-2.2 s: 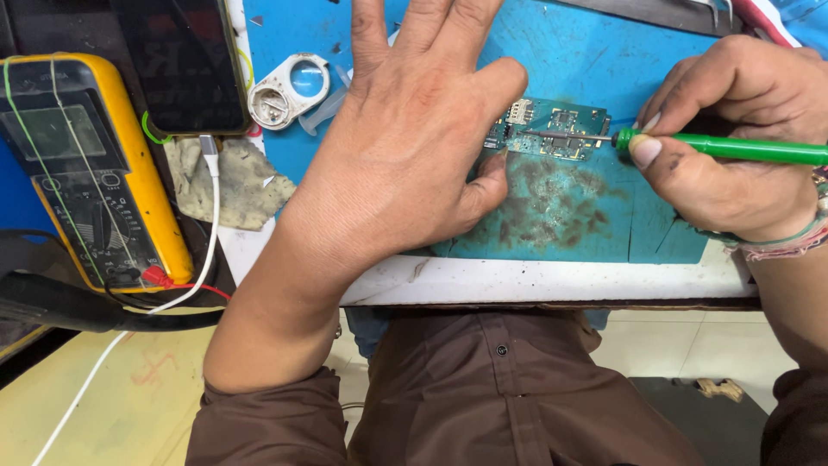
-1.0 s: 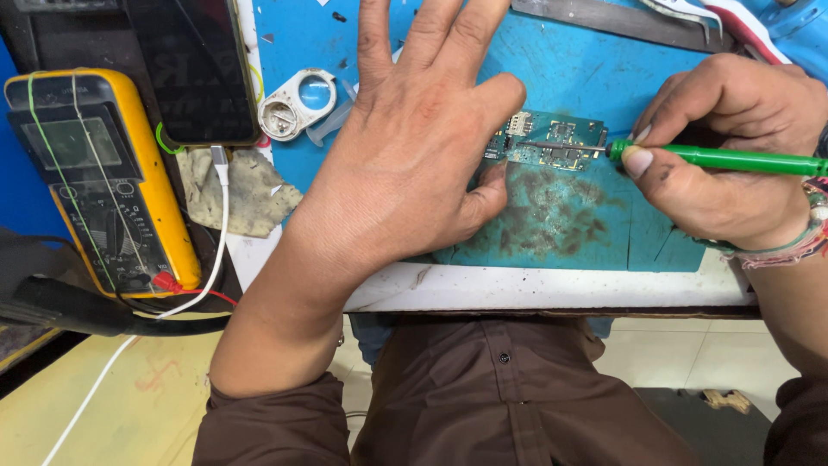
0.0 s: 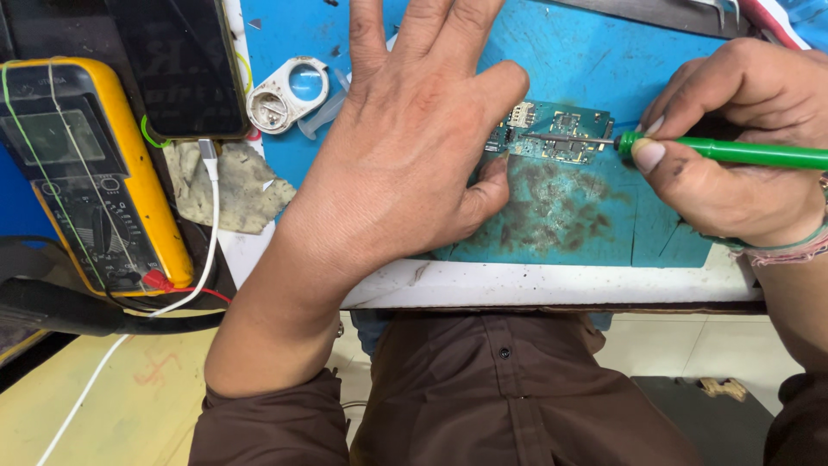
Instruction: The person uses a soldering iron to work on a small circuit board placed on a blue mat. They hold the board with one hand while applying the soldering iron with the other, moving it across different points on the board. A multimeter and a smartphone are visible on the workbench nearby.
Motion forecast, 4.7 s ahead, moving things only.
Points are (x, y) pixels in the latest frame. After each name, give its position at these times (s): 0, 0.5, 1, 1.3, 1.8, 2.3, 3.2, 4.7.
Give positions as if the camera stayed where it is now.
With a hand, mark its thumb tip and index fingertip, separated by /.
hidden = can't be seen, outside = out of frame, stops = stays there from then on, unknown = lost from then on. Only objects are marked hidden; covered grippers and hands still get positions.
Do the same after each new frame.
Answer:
green soldering iron: (705, 148) (704, 147) (703, 148) (703, 149) (703, 149) (704, 152) (704, 149) (713, 225)
small green circuit board: (530, 131) (531, 130) (531, 131) (531, 131) (532, 131) (531, 132) (531, 131) (595, 90)
left hand: (499, 161)/(493, 110) (499, 162)/(495, 109) (496, 163)/(499, 107) (497, 163)/(501, 109) (499, 167)/(499, 110) (496, 165)/(500, 111) (492, 163)/(499, 111) (567, 171)/(516, 109)
right hand: (643, 143)/(672, 131) (642, 143)/(671, 129) (642, 143)/(674, 135) (642, 143)/(673, 130) (642, 144)/(672, 130) (641, 148)/(670, 134) (643, 143)/(674, 133) (693, 201)/(681, 161)

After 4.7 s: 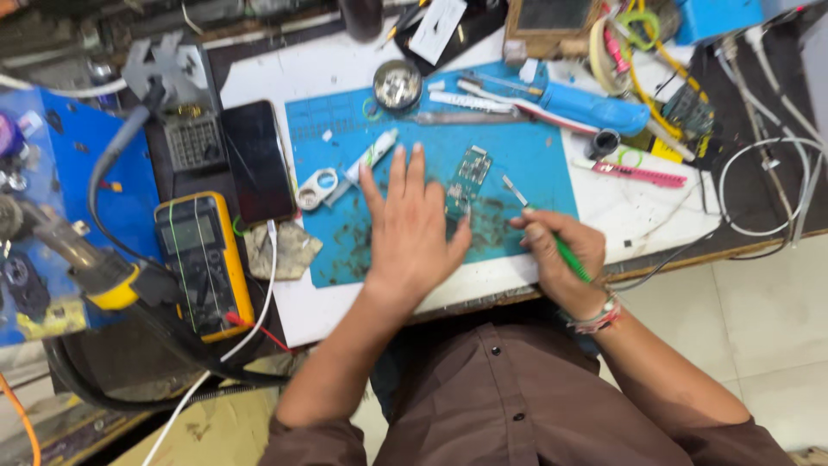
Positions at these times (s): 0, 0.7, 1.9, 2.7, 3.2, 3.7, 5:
green soldering iron: (549, 233) (494, 228) (542, 244) (534, 243) stops
small green circuit board: (467, 181) (466, 206) (451, 197) stops
left hand: (466, 221)/(434, 197) (475, 260)/(451, 220) (472, 245)/(459, 226) stops
right hand: (529, 222)/(523, 206) (472, 249)/(475, 196) (526, 236)/(535, 230) (517, 238)/(525, 230) stops

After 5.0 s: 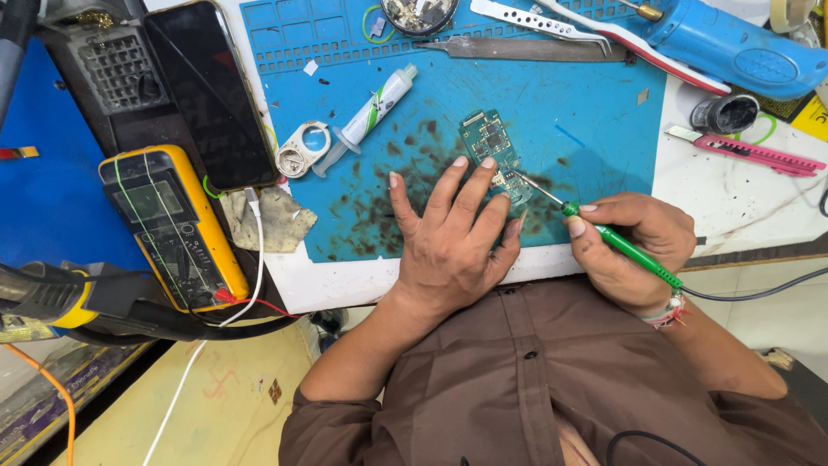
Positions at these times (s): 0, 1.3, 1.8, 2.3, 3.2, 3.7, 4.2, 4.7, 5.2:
right hand: (576, 217)/(590, 211) (576, 219)/(589, 212) (576, 221)/(588, 213) (578, 220)/(591, 212) (578, 221)/(591, 214) (578, 219)/(592, 213) (578, 218)/(592, 212) (577, 217)/(591, 211) (593, 208)/(606, 198)

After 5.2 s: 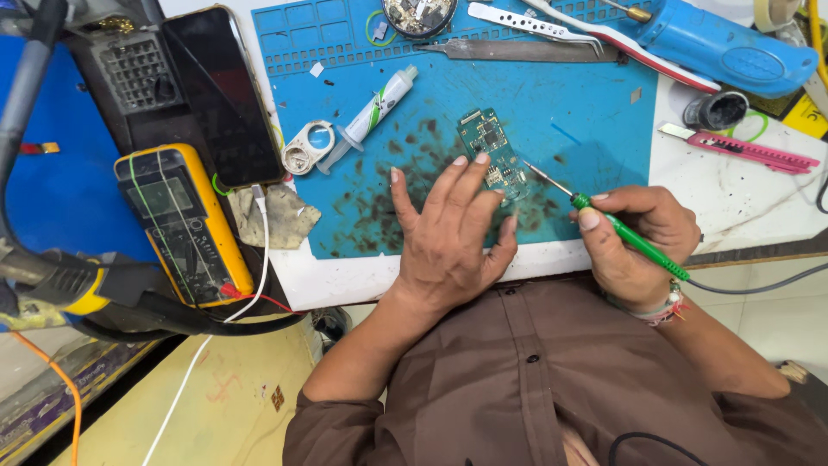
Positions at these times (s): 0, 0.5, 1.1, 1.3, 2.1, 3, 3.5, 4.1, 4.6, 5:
green soldering iron: (605, 219) (617, 226) (588, 246) (599, 237) (584, 223) stops
small green circuit board: (492, 155) (484, 188) (486, 178) (487, 173) stops
left hand: (509, 218)/(496, 191) (483, 218)/(473, 170) (485, 223)/(480, 192) stops
right hand: (589, 207)/(602, 198) (603, 219)/(616, 205) (565, 231)/(580, 222) (566, 222)/(583, 214) (552, 200)/(573, 204) stops

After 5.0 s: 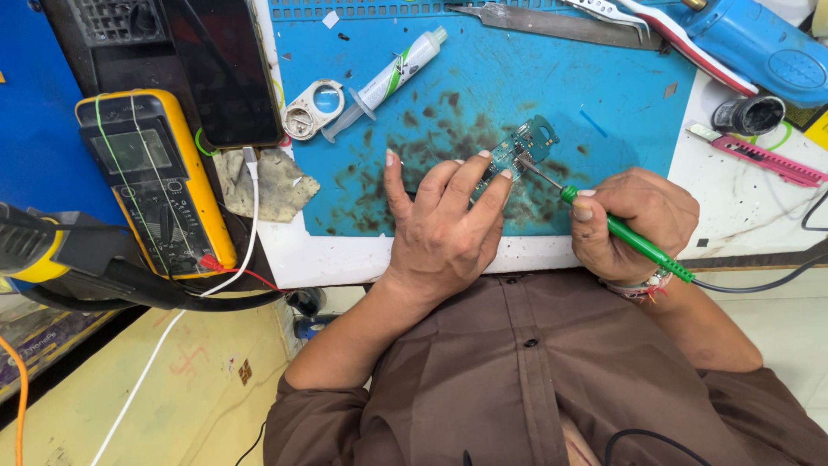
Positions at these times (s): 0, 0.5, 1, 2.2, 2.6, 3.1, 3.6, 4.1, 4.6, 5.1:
green soldering iron: (605, 219) (604, 220) (607, 219) (606, 219) (604, 220) (610, 214) (608, 214) (604, 213) (596, 190) (558, 198)
small green circuit board: (515, 155) (515, 155) (514, 155) (514, 153) (514, 153) (514, 153) (512, 153) (511, 151) (514, 155) (510, 194)
left hand: (499, 207)/(504, 172) (499, 206)/(504, 171) (498, 206)/(503, 172) (500, 205)/(504, 171) (500, 204)/(505, 170) (498, 204)/(505, 170) (497, 203)/(503, 169) (497, 201)/(501, 168) (497, 202)/(495, 161) (509, 242)/(498, 199)
right hand: (577, 194)/(601, 203) (576, 193)/(600, 204) (579, 190)/(600, 200) (576, 193)/(599, 201) (576, 191)/(598, 204) (578, 187)/(603, 197) (576, 185)/(599, 196) (578, 185)/(599, 196) (563, 185)/(566, 173) (532, 209)/(532, 191)

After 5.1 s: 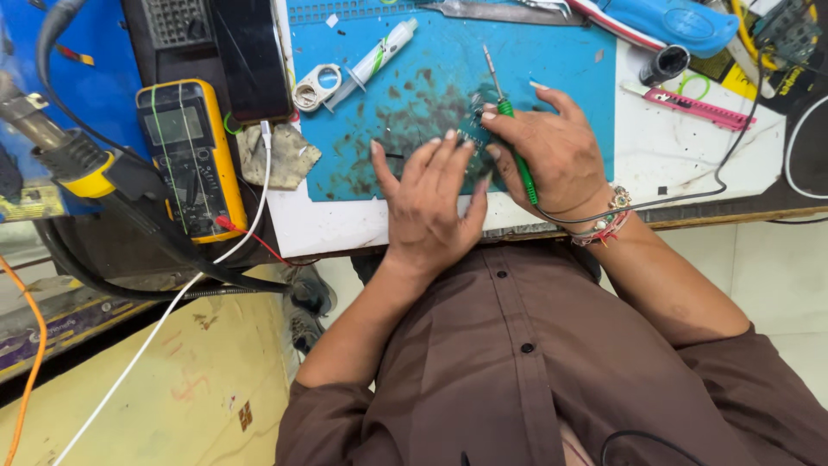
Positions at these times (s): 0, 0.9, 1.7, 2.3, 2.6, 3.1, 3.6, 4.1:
green soldering iron: (511, 127) (559, 184) (551, 176) stops
right hand: (494, 145)/(487, 117) (544, 174)/(548, 159) (530, 173)/(544, 162) stops

